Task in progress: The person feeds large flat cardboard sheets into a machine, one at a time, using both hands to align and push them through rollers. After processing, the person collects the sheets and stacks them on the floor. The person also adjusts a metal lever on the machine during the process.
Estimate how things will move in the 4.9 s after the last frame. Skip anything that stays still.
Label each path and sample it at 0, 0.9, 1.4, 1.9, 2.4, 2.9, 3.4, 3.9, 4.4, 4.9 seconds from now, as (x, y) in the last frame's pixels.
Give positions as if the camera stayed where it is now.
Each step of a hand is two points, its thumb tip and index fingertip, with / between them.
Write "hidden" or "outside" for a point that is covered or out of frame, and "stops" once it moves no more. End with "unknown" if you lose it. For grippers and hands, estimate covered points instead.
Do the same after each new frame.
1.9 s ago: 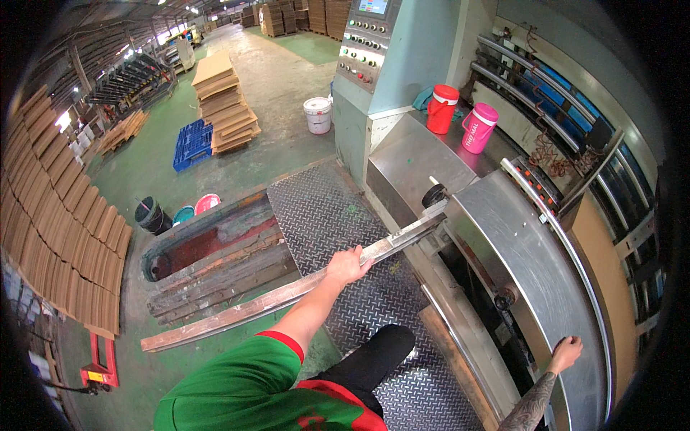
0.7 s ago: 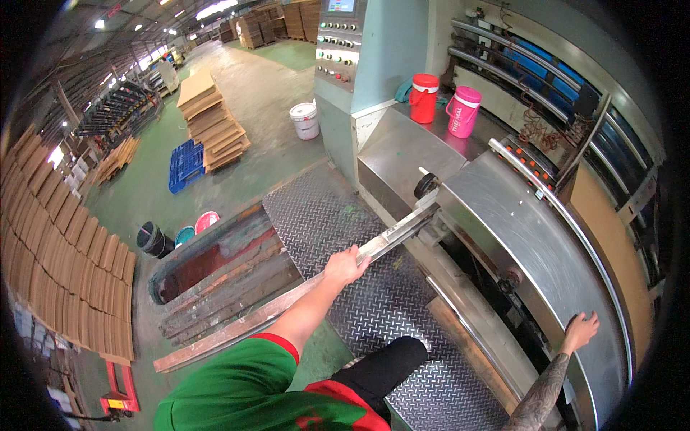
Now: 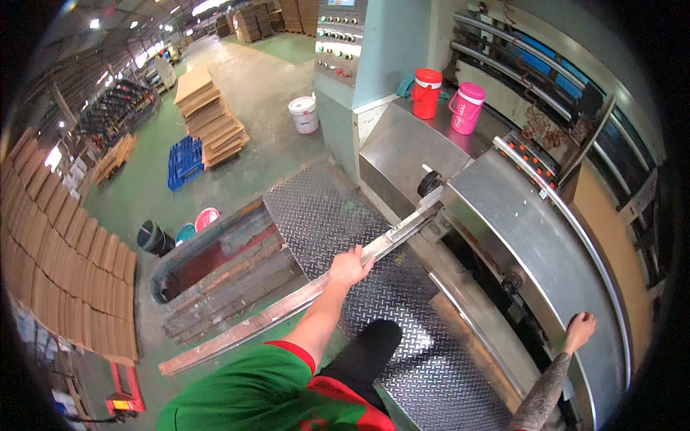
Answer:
left hand: (372, 260)/(356, 253) (355, 277)/(345, 270) (358, 281)/(349, 268) (354, 284)/(348, 269) (349, 275)/(339, 263) (354, 272)/(346, 254) (454, 351)/(457, 346) (385, 401)/(384, 393) outside outside/(313, 425)
right hand: (584, 313)/(587, 314) (384, 363)/(388, 357) (374, 359)/(381, 357) (373, 393)/(377, 394) (364, 413)/(366, 414) (365, 430)/(365, 430) outside (269, 406)/(268, 401) outside (293, 397)/(273, 388)

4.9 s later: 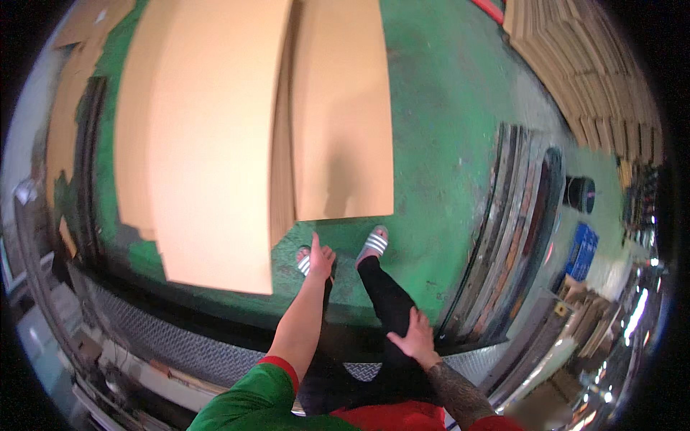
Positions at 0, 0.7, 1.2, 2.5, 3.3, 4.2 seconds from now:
stack of flat brown cardboard sheets: (341, 102) (347, 142) (380, 125) outside (318, 425) outside
left hand: (312, 232)/(318, 244) (337, 210)/(337, 210) (374, 237)/(360, 233) outside unknown
right hand: (392, 336)/(416, 308) (408, 326)/(429, 303) (456, 299)/(454, 294) (428, 326)/(403, 319) (417, 254)/(397, 253) outside

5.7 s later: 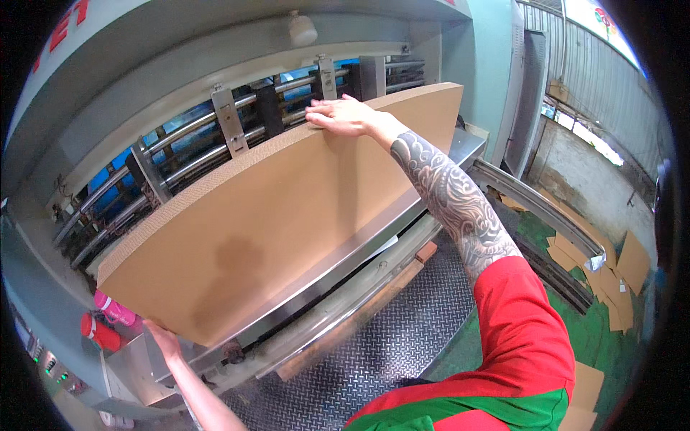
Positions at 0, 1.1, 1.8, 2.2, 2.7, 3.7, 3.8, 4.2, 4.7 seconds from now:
stack of flat brown cardboard sheets: (289, 224) (276, 213) (285, 197) (279, 210) (296, 210) (293, 195) (293, 195) (298, 196) (285, 171)
left hand: (142, 322)/(145, 303) (162, 297)/(156, 275) unknown
right hand: (310, 123)/(313, 116) (342, 105)/(336, 101) (342, 104)/(336, 102) (343, 105)/(337, 103) (409, 170)/(415, 177) (362, 163)/(363, 171) (361, 162)/(363, 171) (371, 158)/(388, 166) (361, 136)/(378, 141)

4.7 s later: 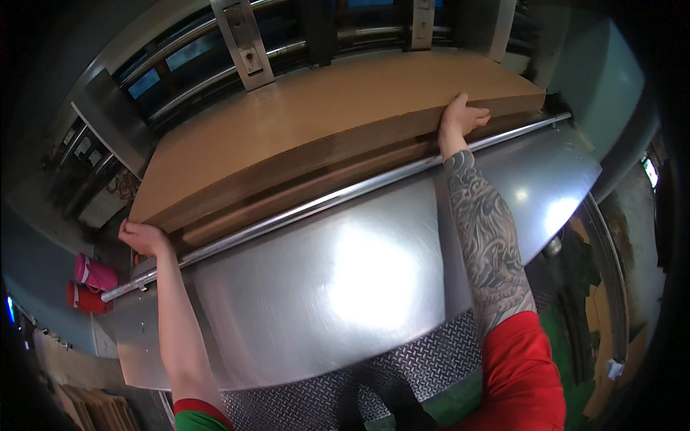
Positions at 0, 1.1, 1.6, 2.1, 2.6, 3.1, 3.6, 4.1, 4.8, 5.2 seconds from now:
stack of flat brown cardboard sheets: (323, 121) (341, 133) (339, 129) (319, 112) stops
left hand: (123, 229)/(123, 225) (132, 243)/(141, 230) (132, 237)/(142, 228) (240, 340)/(219, 321) (291, 396)/(278, 385) outside outside outside outside (340, 424)/(334, 421)
right hand: (468, 96)/(490, 113) (474, 97)/(484, 123) (469, 95)/(485, 123) (432, 272)/(432, 239) (431, 246)/(435, 221) (442, 268)/(452, 245) outside/(366, 424) outside outside outside

